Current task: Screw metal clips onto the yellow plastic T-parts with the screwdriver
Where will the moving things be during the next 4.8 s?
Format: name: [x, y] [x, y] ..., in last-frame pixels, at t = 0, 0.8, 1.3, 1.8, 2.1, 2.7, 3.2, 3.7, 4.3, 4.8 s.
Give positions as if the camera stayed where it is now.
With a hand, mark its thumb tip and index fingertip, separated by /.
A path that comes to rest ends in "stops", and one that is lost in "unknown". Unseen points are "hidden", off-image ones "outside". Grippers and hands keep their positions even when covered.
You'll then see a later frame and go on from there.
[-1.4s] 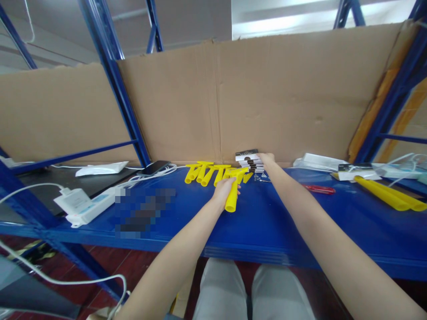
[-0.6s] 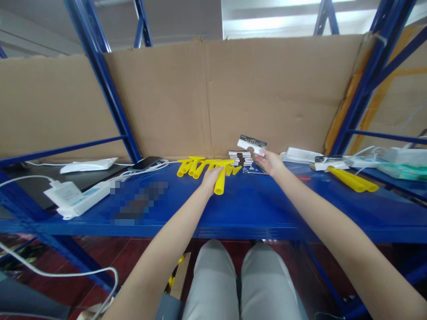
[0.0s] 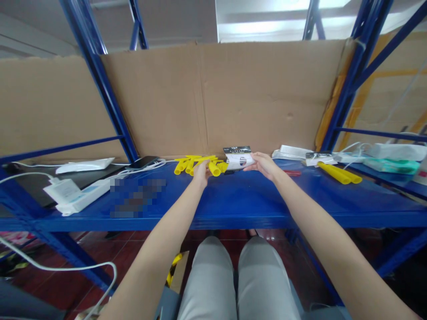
yellow T-shaped scraper: [215, 167] [216, 166] [219, 167] [233, 169] [236, 172] [240, 173] [237, 177] [245, 184] [247, 180] [246, 180]
black and white card sleeve: [238, 158] [230, 164] [229, 164] [226, 164] [227, 164] [229, 162] [227, 162] [229, 162] [239, 155] [239, 156]
left hand: [210, 161]/[209, 159] [213, 160]/[213, 162] [216, 160]/[217, 161] [220, 164]/[221, 158] [219, 164]/[222, 161] [224, 165]/[226, 162] [219, 162]/[223, 160] [224, 163]/[227, 160] [233, 163]/[231, 169] [241, 180]/[236, 156]
right hand: [249, 154]/[249, 156] [239, 157]/[241, 160] [237, 157]/[240, 160] [238, 159]/[240, 161] [238, 159]/[240, 161] [241, 156]/[242, 161] [240, 157]/[241, 161] [242, 156]/[243, 160] [252, 153]/[252, 157] [252, 153]/[252, 157]

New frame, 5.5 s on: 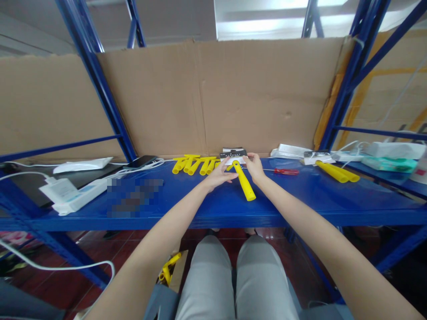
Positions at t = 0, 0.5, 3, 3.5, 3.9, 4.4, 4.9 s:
yellow T-shaped scraper: [243, 180] [243, 178] hidden [334, 168] stops
black and white card sleeve: [234, 157] [228, 157] hidden [316, 156] stops
left hand: [238, 176]/[230, 153] [238, 175]/[222, 152] [241, 181]/[238, 160] [241, 181]/[239, 160] [231, 171]/[231, 159] [210, 170]/[209, 162] [213, 172]/[213, 165]
right hand: [242, 155]/[245, 154] [234, 164]/[235, 157] unknown

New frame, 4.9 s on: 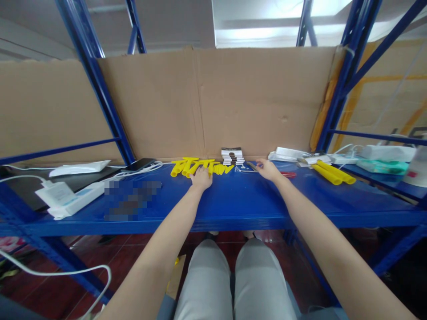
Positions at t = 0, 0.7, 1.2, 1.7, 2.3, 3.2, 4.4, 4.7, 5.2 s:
yellow plastic T-part: [204, 167] [203, 168] [203, 165] [207, 158] [234, 170] [237, 168] [216, 167] [218, 168] [223, 173]
left hand: [212, 175]/[212, 168] [206, 176]/[206, 170] [202, 172]/[203, 166] [204, 161]/[207, 155] [227, 175]/[237, 167] [228, 177]/[235, 167] [213, 173]/[216, 163] [215, 174]/[219, 163] [219, 178]/[225, 168]
right hand: [256, 166]/[254, 161] [255, 167]/[252, 162] [256, 168]/[252, 163] [254, 167]/[251, 164] [257, 159]/[255, 158] [251, 166]/[249, 163] [264, 171]/[259, 171] stops

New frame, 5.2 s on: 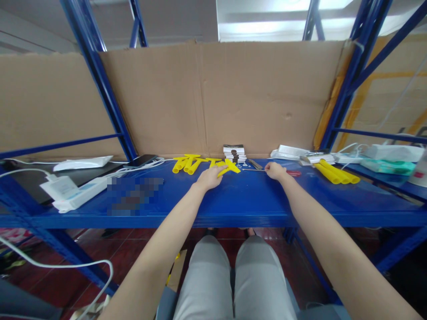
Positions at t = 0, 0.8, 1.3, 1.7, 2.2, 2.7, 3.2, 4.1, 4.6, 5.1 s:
yellow plastic T-part: [225, 170] [226, 172] [226, 171] [227, 172] [227, 172] [228, 173] [228, 174] [230, 175] stops
thin metal strip: hidden hidden [255, 164] [258, 163] [260, 160] [251, 160] [248, 163] [247, 172] stops
left hand: [221, 175]/[226, 166] [222, 176]/[228, 167] [223, 176]/[228, 167] [223, 176]/[228, 167] [223, 177]/[229, 168] [223, 177]/[230, 169] [223, 178]/[230, 169] [226, 179]/[234, 170] stops
right hand: [267, 170]/[263, 170] [257, 169]/[253, 168] [257, 168]/[254, 166] [262, 167]/[258, 165] [267, 159]/[265, 159] [259, 159]/[259, 154] [257, 159]/[262, 153] [246, 168]/[244, 162] [244, 171]/[241, 162] [242, 171]/[242, 164]

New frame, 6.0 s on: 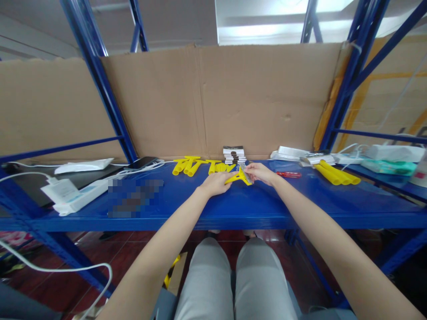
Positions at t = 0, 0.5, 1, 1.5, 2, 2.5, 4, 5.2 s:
yellow plastic T-part: [234, 179] [233, 178] [232, 177] [231, 176] [231, 176] [232, 178] [206, 171] [207, 171]
thin metal strip: [246, 174] [244, 174] [243, 173] [241, 172] [241, 172] [244, 175] [218, 162] [216, 160]
left hand: [231, 182]/[238, 172] [233, 180]/[243, 172] [232, 179]/[241, 172] [229, 177]/[240, 171] [229, 178]/[240, 171] [231, 180]/[242, 174] [213, 171]/[218, 161] [211, 172]/[216, 160]
right hand: [241, 171]/[245, 171] [238, 171]/[242, 171] [240, 169]/[243, 170] [238, 175]/[243, 176] [239, 176]/[244, 177] [242, 168]/[243, 172] [246, 169]/[243, 169] [229, 169]/[230, 172]

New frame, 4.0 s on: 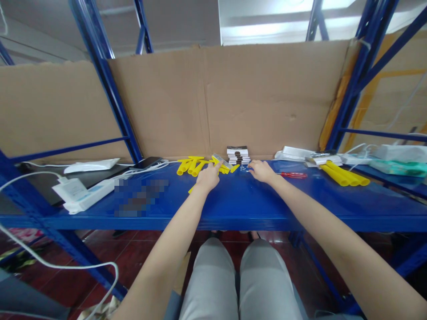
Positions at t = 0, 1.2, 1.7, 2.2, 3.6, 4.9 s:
yellow plastic T-part: [210, 172] [211, 171] [211, 171] [211, 172] [230, 177] [229, 176]
thin metal strip: [222, 162] [220, 160] [220, 160] [219, 161] [243, 174] [240, 170]
left hand: [217, 171]/[222, 161] [215, 173]/[220, 160] [215, 172]/[220, 160] [215, 173]/[219, 160] [231, 179]/[238, 172] [230, 178]/[232, 167]
right hand: [250, 169]/[247, 169] [233, 169]/[234, 172] [235, 171]/[232, 176] [233, 172]/[231, 175] [237, 167]/[240, 167] [235, 166]/[238, 170]

